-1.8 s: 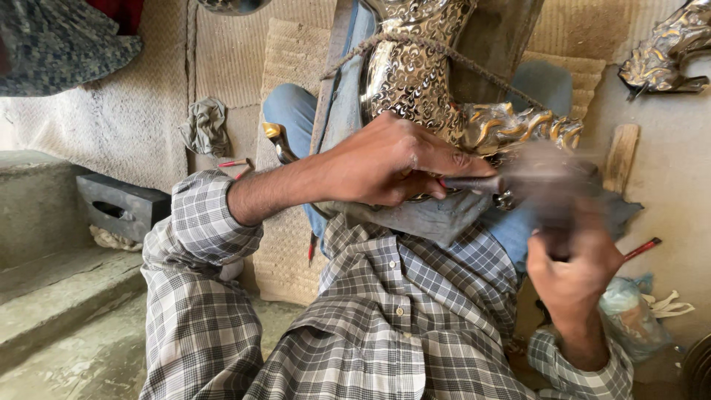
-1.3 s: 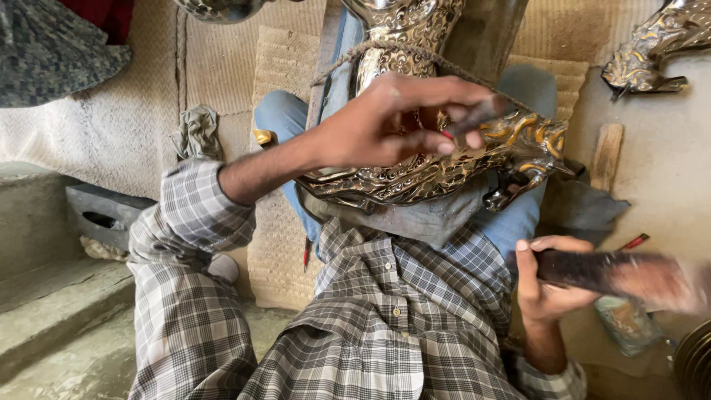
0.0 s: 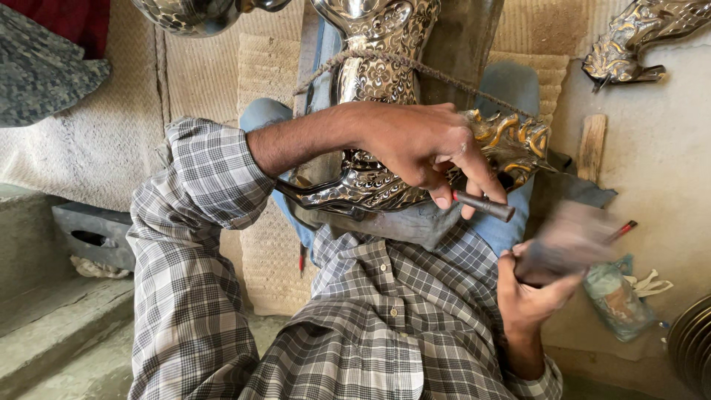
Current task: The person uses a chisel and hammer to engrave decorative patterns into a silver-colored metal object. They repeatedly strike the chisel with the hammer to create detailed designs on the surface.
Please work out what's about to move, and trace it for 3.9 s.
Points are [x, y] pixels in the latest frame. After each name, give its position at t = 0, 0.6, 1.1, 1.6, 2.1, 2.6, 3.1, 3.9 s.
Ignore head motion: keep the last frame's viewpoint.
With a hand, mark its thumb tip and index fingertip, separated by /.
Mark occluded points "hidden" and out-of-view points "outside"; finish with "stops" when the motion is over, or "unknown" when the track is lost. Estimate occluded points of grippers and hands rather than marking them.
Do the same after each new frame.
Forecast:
metal chisel with red tape: [479, 203] [477, 205] [480, 206] [485, 192] [490, 194] [491, 189] [490, 193] [490, 195]
dark wooden mallet: [564, 247] [598, 249] [538, 237] [535, 221] [590, 235] [550, 220] [590, 227] [564, 222]
left hand: [448, 212]/[513, 210] [447, 211]/[505, 209] [448, 212]/[508, 211] [461, 204]/[515, 195] [455, 199]/[514, 188] [461, 198]/[515, 184] [461, 201]/[518, 190] [461, 199]/[520, 194]
right hand: [515, 251]/[587, 251] [517, 248]/[570, 237] [527, 249]/[563, 239] [523, 253]/[554, 236] [513, 243]/[578, 240] [520, 256]/[582, 240] [526, 250]/[613, 224] [541, 249]/[594, 227]

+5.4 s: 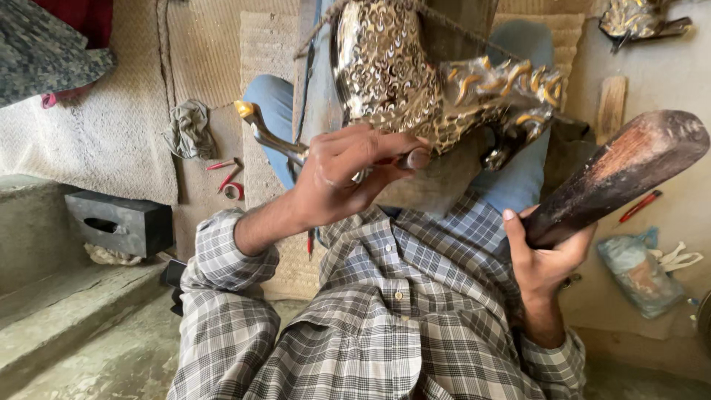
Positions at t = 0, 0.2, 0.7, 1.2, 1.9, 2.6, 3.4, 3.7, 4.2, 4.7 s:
metal chisel with red tape: [411, 160] [419, 163] [441, 151] [439, 154] [433, 140] [433, 140] [438, 138] [440, 142] [423, 131] [437, 143]
dark wooden mallet: [611, 180] [597, 188] [572, 186] [540, 181] [584, 217] [519, 158] [529, 152] [561, 164] [533, 157] [523, 160]
left hand: [404, 173]/[411, 146] [402, 150]/[419, 144] [409, 154]/[432, 144] [402, 150]/[437, 144] [406, 147]/[429, 133] [405, 147]/[429, 135] [410, 143]/[438, 133] [412, 147]/[435, 141] [408, 142]/[419, 128] [409, 149]/[430, 135]
right hand: [512, 213]/[561, 199] [506, 219]/[555, 207] [505, 220]/[584, 210] [515, 216]/[558, 199] [531, 214]/[613, 228] [527, 189]/[559, 167] [527, 184]/[562, 156] [523, 188]/[574, 162] [532, 193]/[566, 168] [536, 191]/[560, 173]

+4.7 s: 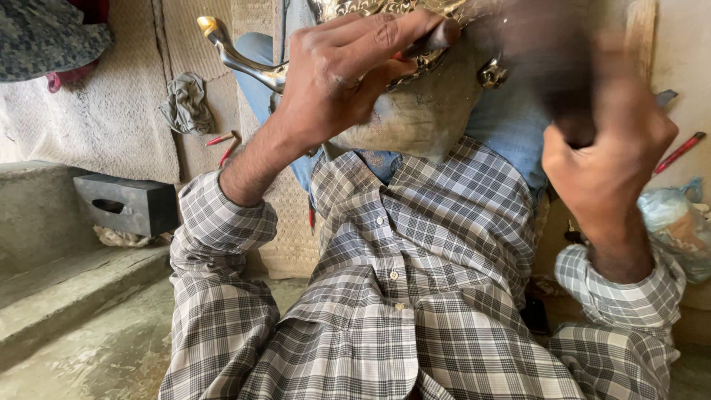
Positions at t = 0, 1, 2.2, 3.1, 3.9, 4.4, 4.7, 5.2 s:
metal chisel with red tape: [433, 40] [430, 27] [431, 31] [413, 8] [437, 15] [427, 16] [414, 36] [435, 34]
dark wooden mallet: [552, 64] [609, 54] [621, 48] [571, 36] outside outside [518, 16] outside
left hand: [400, 62]/[421, 21] [412, 60]/[421, 9] [409, 52]/[426, 21] [409, 46]/outside [416, 50]/outside [412, 44]/outside [415, 53]/outside [411, 59]/[422, 16]
right hand: [572, 110]/[608, 66] [586, 110]/[667, 49] [564, 93]/[596, 15] [570, 77]/outside [590, 66]/outside [595, 33]/outside [590, 58]/outside [580, 48]/outside

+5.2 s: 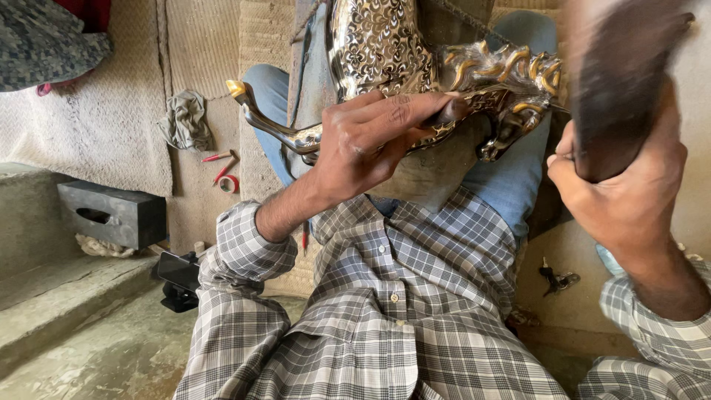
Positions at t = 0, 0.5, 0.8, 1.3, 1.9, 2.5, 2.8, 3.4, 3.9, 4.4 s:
metal chisel with red tape: [442, 114] [427, 126] [446, 123] [448, 108] [471, 159] [471, 161] [473, 163] [471, 167] [466, 166] [477, 136]
dark wooden mallet: [622, 83] [512, 114] [616, 94] [613, 209] [607, 214] [526, 160] [597, 170] [589, 180] [519, 169] [602, 169]
left hand: [419, 129]/[433, 102] [419, 131]/[437, 108] [418, 135]/[434, 112] [429, 133]/[452, 94] [443, 173]/[493, 151] [443, 176]/[495, 157] [445, 176]/[494, 160] [442, 179]/[489, 160] [441, 181]/[488, 163] [447, 157]/[496, 121]
right hand: [561, 145]/[594, 81] [560, 147]/[582, 96] [561, 153]/[604, 93] [521, 187]/[598, 164] [516, 218]/[604, 211] [504, 207]/[572, 184] [509, 201]/[593, 185] [509, 202]/[600, 182] [518, 203]/[578, 182] [537, 202]/[628, 192]

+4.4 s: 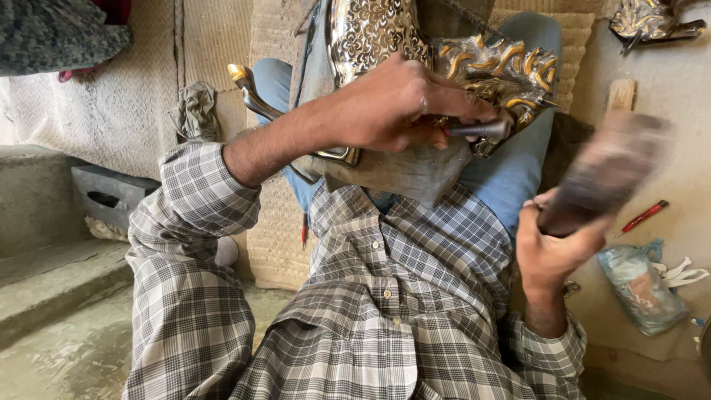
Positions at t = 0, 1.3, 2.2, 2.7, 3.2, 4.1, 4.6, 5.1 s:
metal chisel with red tape: [475, 130] [468, 150] [465, 154] [464, 158] [463, 160] [454, 137] [454, 142] [462, 141]
dark wooden mallet: [602, 174] [611, 179] [558, 165] [541, 170] [620, 179] [523, 157] [513, 151] [612, 172]
left hand: [444, 151]/[495, 115] [434, 164]/[489, 139] [432, 168]/[487, 147] [436, 170]/[489, 153] [431, 172]/[480, 152] [431, 150]/[475, 120] [430, 156]/[466, 132] [435, 157]/[481, 126]
right hand: [534, 206]/[627, 199] [518, 207]/[610, 204] [508, 197]/[569, 174] [509, 199]/[555, 179] [521, 208]/[549, 196] [527, 199]/[599, 174] [515, 201]/[550, 174] [517, 205]/[596, 182]

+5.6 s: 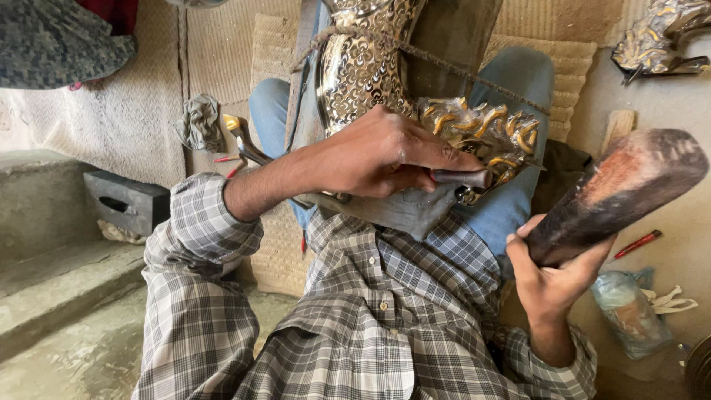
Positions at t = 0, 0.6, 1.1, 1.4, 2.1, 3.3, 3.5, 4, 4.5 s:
metal chisel with red tape: [459, 178] [457, 180] [457, 180] [454, 179] [456, 171] [443, 102] [471, 132] [470, 183] [466, 185]
dark wooden mallet: [613, 198] [593, 191] [562, 184] [547, 187] [648, 220] [596, 271] [610, 217] [609, 270] [533, 214]
left hand: [434, 190]/[476, 167] [430, 190]/[474, 167] [431, 193]/[478, 168] [432, 190]/[476, 167] [428, 177]/[471, 155] [436, 122]/[456, 87] [454, 147]/[493, 118] [441, 193]/[503, 186] [435, 194]/[501, 190]
right hand: [518, 225]/[547, 226] [513, 223]/[589, 191] [520, 217]/[567, 189] [525, 218]/[574, 194] [557, 227]/[664, 206] [507, 218]/[591, 209] [502, 229]/[564, 209] [511, 258]/[598, 272] [512, 245]/[593, 242]

